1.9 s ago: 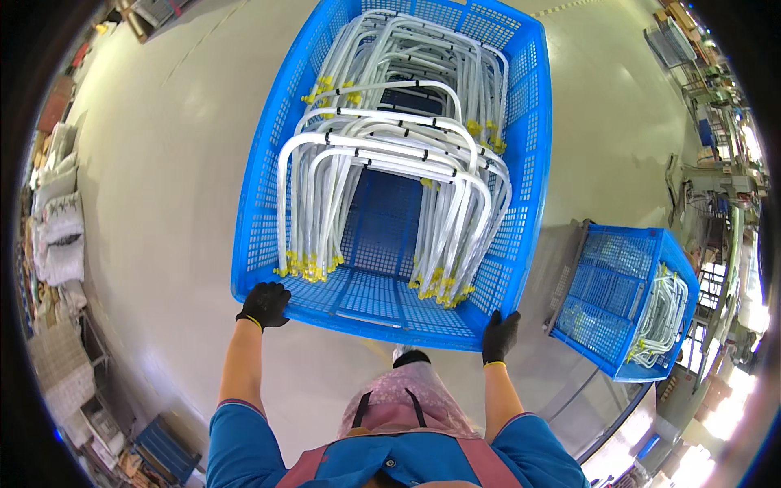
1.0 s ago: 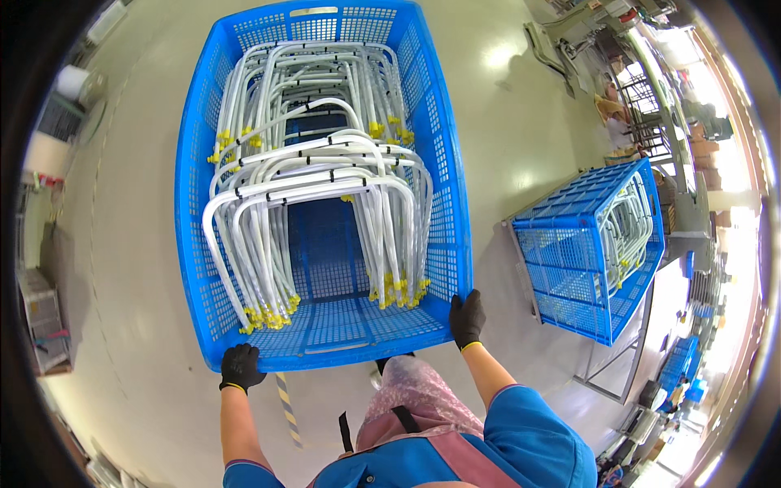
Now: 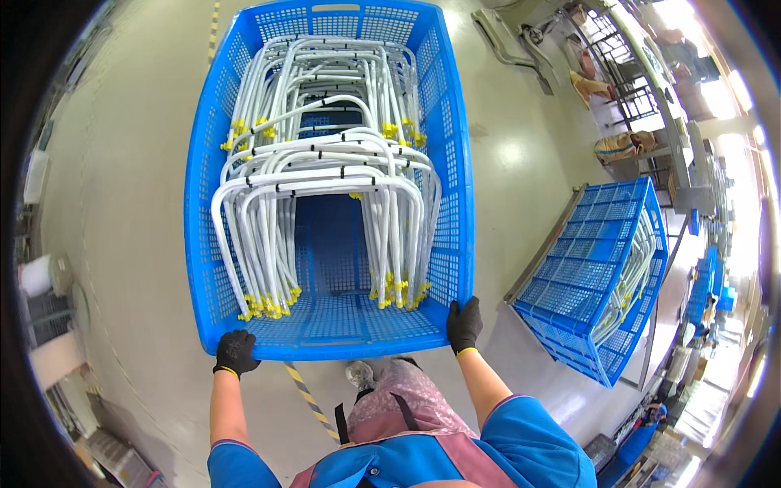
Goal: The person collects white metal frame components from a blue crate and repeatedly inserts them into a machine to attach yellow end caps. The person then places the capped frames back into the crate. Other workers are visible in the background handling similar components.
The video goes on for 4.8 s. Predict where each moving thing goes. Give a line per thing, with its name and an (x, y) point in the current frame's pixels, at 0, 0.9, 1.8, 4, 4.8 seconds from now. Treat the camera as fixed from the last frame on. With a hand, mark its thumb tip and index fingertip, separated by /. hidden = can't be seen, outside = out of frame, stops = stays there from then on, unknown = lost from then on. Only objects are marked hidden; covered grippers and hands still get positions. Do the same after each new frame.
blue plastic crate of white frames: (330, 183) (331, 182) (311, 187) stops
bunch of white U-shaped frames with yellow caps: hidden hidden hidden (645, 134) (657, 87)
left hand: (257, 357)/(251, 344) (264, 356)/(260, 342) (349, 351)/(332, 336) (676, 194)/(609, 169) (678, 174)/(651, 145)
right hand: (454, 304)/(467, 303) (453, 308)/(469, 304) (456, 333)/(457, 324) (527, 92)/(524, 94) outside

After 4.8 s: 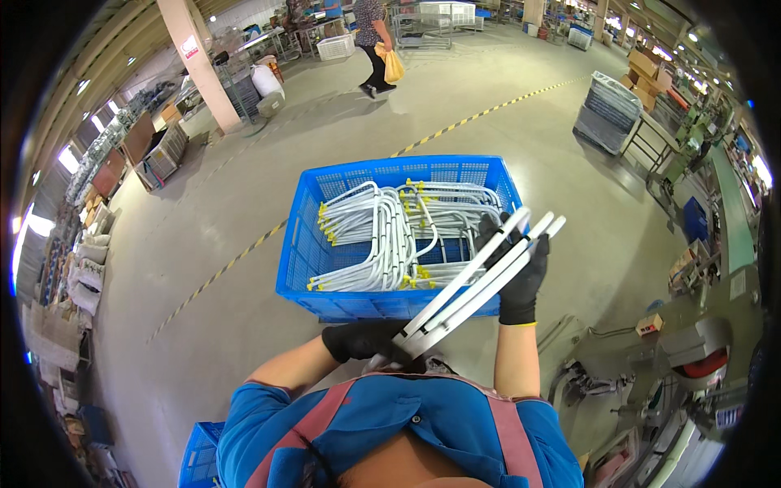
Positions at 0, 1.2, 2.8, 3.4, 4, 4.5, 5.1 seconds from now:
bunch of white U-shaped frames with yellow caps: (470, 290) (546, 462) (605, 438) (600, 437) (595, 434) (598, 436) (606, 431)
left hand: (407, 365)/(430, 341) (508, 485)/(513, 469) (575, 460)/(568, 455) (565, 452)/(559, 450) (563, 459)/(555, 457) (567, 459)/(562, 455) (568, 458)/(565, 450)
right hand: (551, 239)/(510, 214) (561, 478)/(561, 469) (661, 403)/(664, 396) (659, 402)/(660, 400) (649, 390)/(644, 390) (644, 419)/(640, 417) (656, 415)/(657, 409)

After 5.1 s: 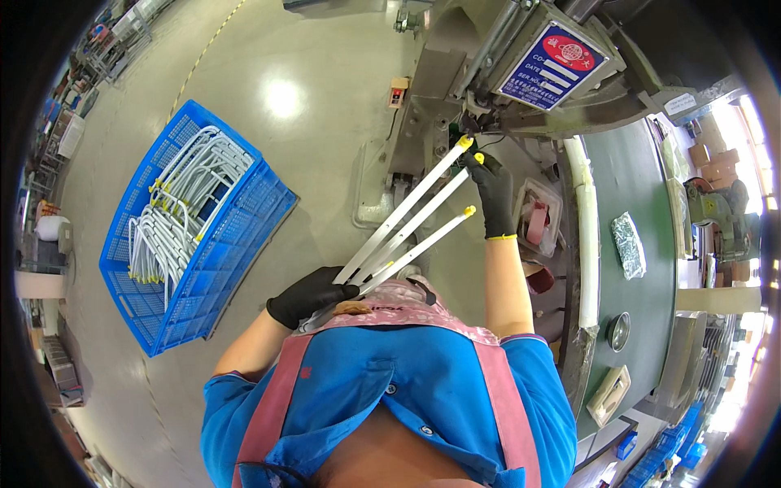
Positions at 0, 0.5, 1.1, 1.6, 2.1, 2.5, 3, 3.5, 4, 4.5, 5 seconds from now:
bunch of white U-shaped frames with yellow caps: (398, 227) (391, 228) (381, 231) (385, 234) (382, 222) (381, 223) (376, 229) (379, 227) (384, 223) (387, 182) (494, 216)
left hand: (357, 291)/(363, 281) (357, 288)/(360, 280) (347, 300)/(349, 291) (332, 312)/(347, 291) (341, 299)/(345, 287) (347, 295)/(349, 287) (340, 307)/(345, 292) (341, 299)/(344, 291) (344, 293)/(350, 281) (409, 217)/(397, 172) (425, 230)/(461, 184)
right hand: (470, 161)/(468, 155) (460, 143)/(458, 130) (452, 164)/(451, 158) (454, 179)/(448, 173) (459, 142)/(460, 135) (454, 142)/(454, 134) (447, 153)/(445, 151) (446, 188)/(439, 191) (453, 231)/(445, 235) (442, 292)/(418, 293) (546, 242)/(508, 219)

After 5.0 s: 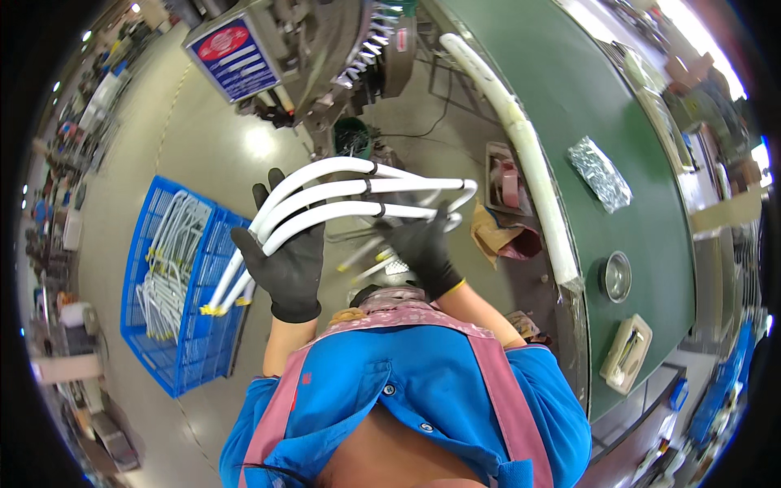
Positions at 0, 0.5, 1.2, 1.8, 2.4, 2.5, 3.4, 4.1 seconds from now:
bunch of white U-shaped frames with yellow caps: (342, 195) (338, 223) (339, 205) (291, 240) (286, 242) (285, 244) (287, 248) (291, 249)
left hand: (230, 234)/(260, 185) (226, 304)/(255, 264) (310, 268)/(327, 255) (264, 307)/(275, 292) (263, 310)/(272, 301) (265, 309)/(274, 300) (256, 308)/(265, 301) (255, 304)/(266, 302)
right hand: (451, 200)/(401, 190) (447, 146)/(424, 139) (302, 293)/(294, 292) (340, 141)/(346, 131) (317, 142)/(326, 137) (316, 141)/(322, 136) (336, 163)/(344, 155) (356, 174)/(360, 166)

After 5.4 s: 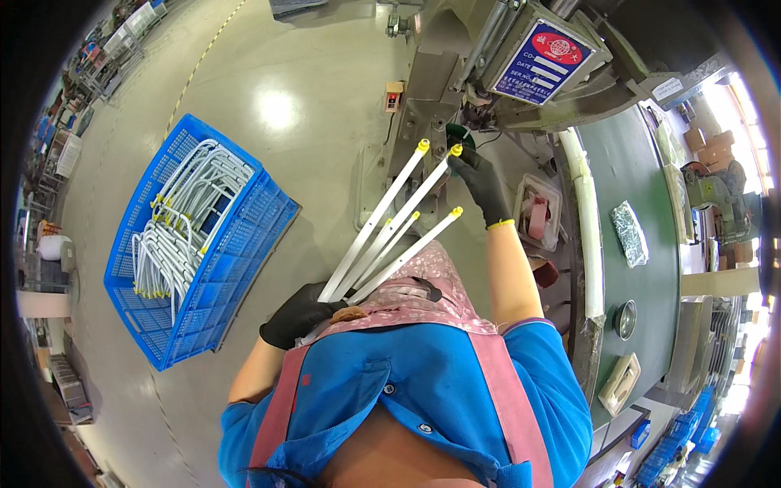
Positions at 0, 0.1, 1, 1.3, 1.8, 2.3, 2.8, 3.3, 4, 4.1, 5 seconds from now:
bunch of white U-shaped frames with yellow caps: (381, 237) (382, 236) (382, 219) (374, 223) (371, 235) (377, 234) (367, 436) outside outside outside outside
left hand: (343, 310)/(352, 296) (342, 310)/(349, 297) (339, 301)/(342, 288) (341, 301)/(342, 290) (339, 306)/(341, 295) (342, 307)/(343, 293) (340, 340)/(321, 306) (432, 483)/(397, 469) outside outside outside
right hand: (454, 162)/(453, 154) (454, 179)/(454, 169) (461, 144)/(460, 133) (455, 146)/(456, 134) (454, 157)/(452, 150) (461, 189)/(456, 187) (428, 238)/(422, 239) (468, 404)/(430, 409) (449, 484)/(435, 485) (447, 487)/(433, 487) outside

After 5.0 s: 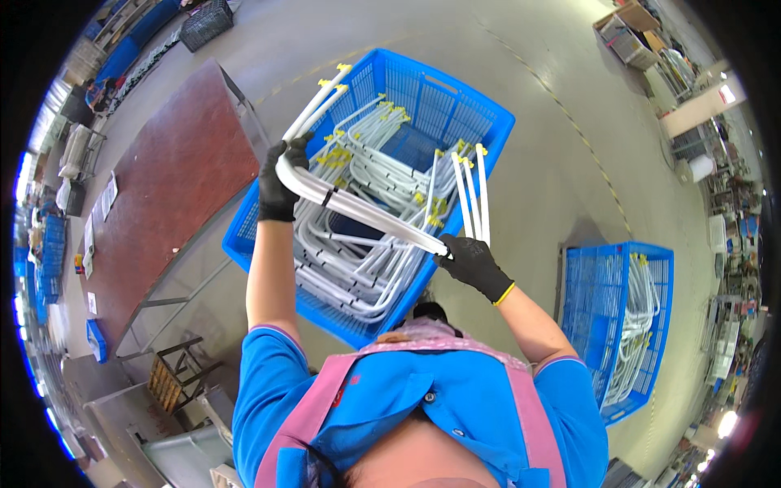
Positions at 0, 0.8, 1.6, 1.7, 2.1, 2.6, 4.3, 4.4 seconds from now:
bunch of white U-shaped frames with yellow caps: (366, 210) (327, 254) (325, 273) (325, 273) (325, 273) (325, 273) hidden hidden
left hand: (278, 143)/(308, 130) (399, 253)/(388, 254) (382, 311)/(361, 291) (387, 307)/(366, 287) (370, 333)/(364, 330) (359, 319)/(350, 318) (605, 334)/(606, 329) (608, 337)/(608, 333)
right hand: (435, 258)/(442, 241) (512, 337)/(517, 330) (476, 363)/(479, 360) (475, 369)/(478, 365) (473, 400)/(476, 397) (520, 441)/(519, 442) (552, 422)/(545, 422) (555, 420)/(549, 421)

